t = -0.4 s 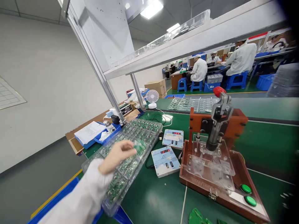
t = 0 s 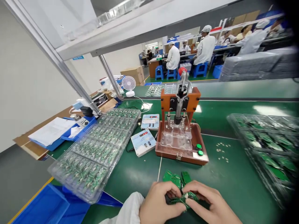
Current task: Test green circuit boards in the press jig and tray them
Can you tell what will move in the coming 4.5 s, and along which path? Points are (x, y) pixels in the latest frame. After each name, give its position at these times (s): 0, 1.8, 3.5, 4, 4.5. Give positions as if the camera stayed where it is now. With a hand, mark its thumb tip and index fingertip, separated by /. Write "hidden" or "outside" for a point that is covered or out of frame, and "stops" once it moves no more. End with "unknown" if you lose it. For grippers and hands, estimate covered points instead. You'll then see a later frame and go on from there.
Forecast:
small stack of green circuit boards: hidden hidden (152, 188) (172, 220) hidden

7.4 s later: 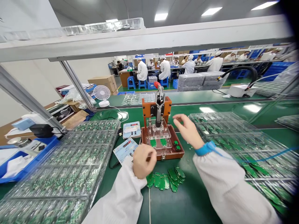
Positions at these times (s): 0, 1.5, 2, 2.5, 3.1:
red-handled press lever: (156, 85) (162, 115) stops
left hand: (153, 150)/(155, 154) (172, 166)/(170, 168) (136, 138)/(135, 126) (135, 154)/(134, 133) (131, 156)/(130, 133)
right hand: (175, 119)/(173, 119) (164, 130)/(159, 119) stops

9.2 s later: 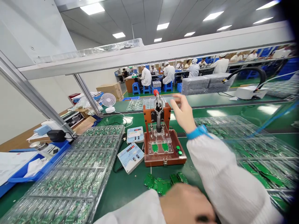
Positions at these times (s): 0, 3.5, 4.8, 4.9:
green circuit board: hidden hidden (150, 168) (152, 152)
left hand: (207, 214)/(196, 209) (160, 167)/(167, 167) (149, 172)/(150, 166) (151, 157)/(151, 155)
right hand: (170, 102)/(171, 99) (215, 124)/(223, 136) (186, 179)/(187, 175) (187, 177)/(187, 174)

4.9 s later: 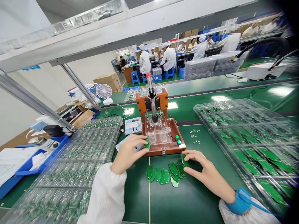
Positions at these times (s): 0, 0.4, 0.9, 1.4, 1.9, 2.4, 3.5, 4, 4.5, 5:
red-handled press lever: (149, 75) (149, 75) (149, 75) (149, 75) (149, 75) hidden (152, 109) stops
green circuit board: (147, 144) (152, 139) stops
green circuit board: (185, 161) (185, 161) (169, 140) (162, 138) stops
left hand: (147, 149)/(147, 146) (153, 141)/(153, 139) (153, 142)/(153, 141) (152, 142)/(153, 141) (158, 149)/(159, 151) (181, 176)/(183, 161) (175, 167)/(181, 163) (153, 150)/(150, 159) (136, 149)/(136, 129) (136, 149)/(136, 129)
right hand: (184, 167)/(185, 164) (184, 166)/(185, 164) (168, 145)/(169, 142) (161, 142)/(162, 138) (177, 112)/(177, 111) unknown

